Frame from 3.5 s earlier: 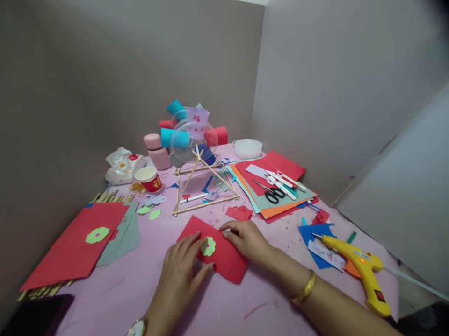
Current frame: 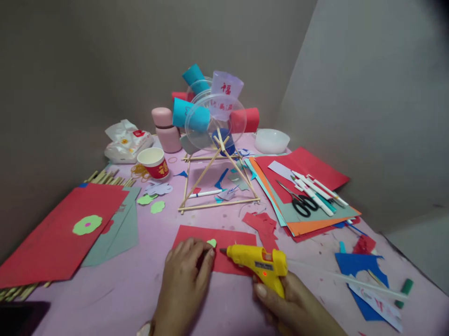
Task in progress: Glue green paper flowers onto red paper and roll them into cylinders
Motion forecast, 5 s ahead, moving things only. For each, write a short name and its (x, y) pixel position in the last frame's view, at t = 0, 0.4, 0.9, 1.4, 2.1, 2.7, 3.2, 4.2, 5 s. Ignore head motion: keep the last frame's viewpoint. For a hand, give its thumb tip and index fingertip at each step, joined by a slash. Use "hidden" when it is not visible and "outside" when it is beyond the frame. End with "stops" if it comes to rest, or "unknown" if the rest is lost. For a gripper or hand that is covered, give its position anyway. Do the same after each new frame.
yellow hot glue gun: (263, 262) (264, 265) (262, 266) (262, 269) (261, 263) (257, 261) (259, 261) (287, 247) (328, 257)
left hand: (214, 251)/(214, 257) (214, 252)/(214, 257) (214, 252)/(214, 258) (214, 251)/(214, 257) (213, 253)/(215, 260) (213, 252)/(214, 259) (213, 251)/(214, 258) (214, 254)/(220, 251) (205, 259)/(211, 253)
right hand: (254, 284)/(254, 290) (253, 288)/(239, 270) (250, 288)/(234, 260) (250, 296)/(238, 262) (249, 293)/(239, 256) (249, 292)/(237, 259) (250, 294)/(239, 261) (285, 264)/(279, 277) (363, 286)/(331, 281)

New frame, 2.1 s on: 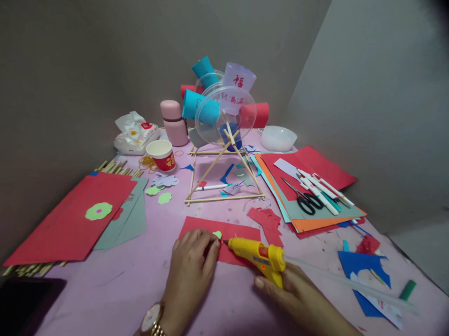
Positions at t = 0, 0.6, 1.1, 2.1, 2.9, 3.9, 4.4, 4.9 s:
yellow hot glue gun: (264, 256) (260, 253) (262, 254) (290, 242) (328, 252) (382, 284) (382, 285) (392, 292)
left hand: (218, 243)/(220, 250) (219, 242)/(219, 249) (219, 242)/(219, 248) (219, 244)/(225, 242) (211, 248)/(216, 243) unknown
right hand: (253, 282)/(243, 248) (254, 280)/(241, 249) (254, 282)/(243, 252) (291, 255)/(284, 268) (368, 279)/(335, 274) (409, 292)/(402, 318) (444, 310)/(419, 299) (373, 303)/(372, 277)

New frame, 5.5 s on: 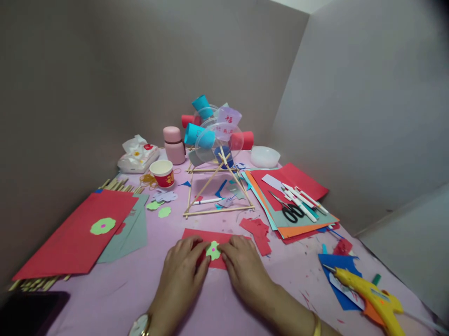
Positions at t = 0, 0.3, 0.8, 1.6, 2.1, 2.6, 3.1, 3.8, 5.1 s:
red paper strip with green flower: (215, 249) (215, 250) (214, 251) (214, 251) (214, 251) (214, 251) (215, 250) (216, 250) (232, 282)
left hand: (207, 257)/(211, 246) (208, 258)/(211, 247) (209, 257)/(211, 244) (205, 257)/(210, 248) (203, 259)/(210, 248) (204, 258)/(211, 251) (204, 257)/(211, 247) (188, 255)/(191, 238) (219, 266)/(217, 250)
right hand: (226, 255)/(217, 255) (226, 266)/(215, 266) (231, 254)/(216, 249) (229, 255)/(214, 254) (226, 269)/(211, 270) (230, 257)/(214, 253) (230, 258)/(216, 254) (242, 252)/(240, 241) (247, 316)/(243, 310)

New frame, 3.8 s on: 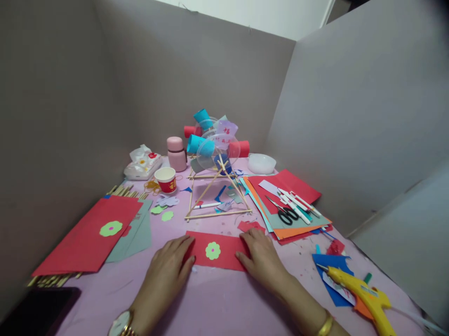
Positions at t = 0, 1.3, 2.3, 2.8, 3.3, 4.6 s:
red paper strip with green flower: (215, 250) (230, 277) (225, 265) (208, 267) (209, 259) (202, 249)
left hand: (189, 255)/(192, 240) (218, 262)/(216, 248) (220, 261)/(228, 255) (211, 256)/(217, 255) (223, 266)/(221, 247) (218, 260)/(215, 252)
right hand: (240, 252)/(238, 242) (243, 306)/(241, 305) (240, 275)/(239, 290) (238, 278)/(238, 272) (232, 276)/(238, 270) (241, 270)/(246, 255)

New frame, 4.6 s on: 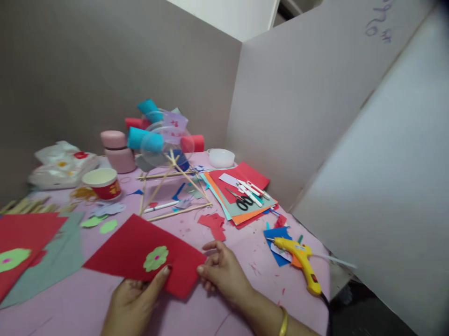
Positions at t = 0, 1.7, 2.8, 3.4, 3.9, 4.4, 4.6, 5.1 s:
red paper strip with green flower: (151, 258) (147, 264) (196, 266) (192, 269) (179, 291) (171, 302) (179, 292) (192, 263)
left hand: (170, 264)/(169, 257) (152, 259)/(157, 254) (145, 261)/(151, 255) (133, 272)/(139, 247) (142, 321)/(168, 295) unknown

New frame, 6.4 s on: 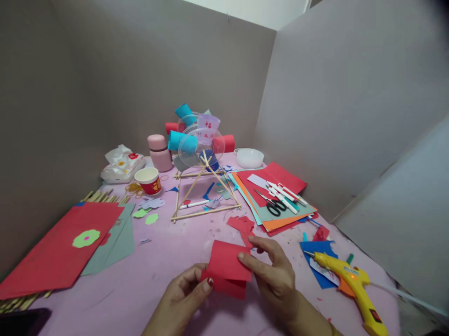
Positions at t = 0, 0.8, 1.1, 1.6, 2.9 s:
red paper strip with green flower: (229, 267) (218, 258) (220, 255) (219, 259) (229, 274)
left hand: (214, 278)/(215, 286) (209, 273)/(213, 278) (203, 275)/(206, 283) (206, 272)/(208, 282) unknown
right hand: (258, 263)/(242, 255) (233, 274)/(229, 278) (232, 269)/(234, 279) (233, 264)/(239, 281) (233, 264)/(238, 269)

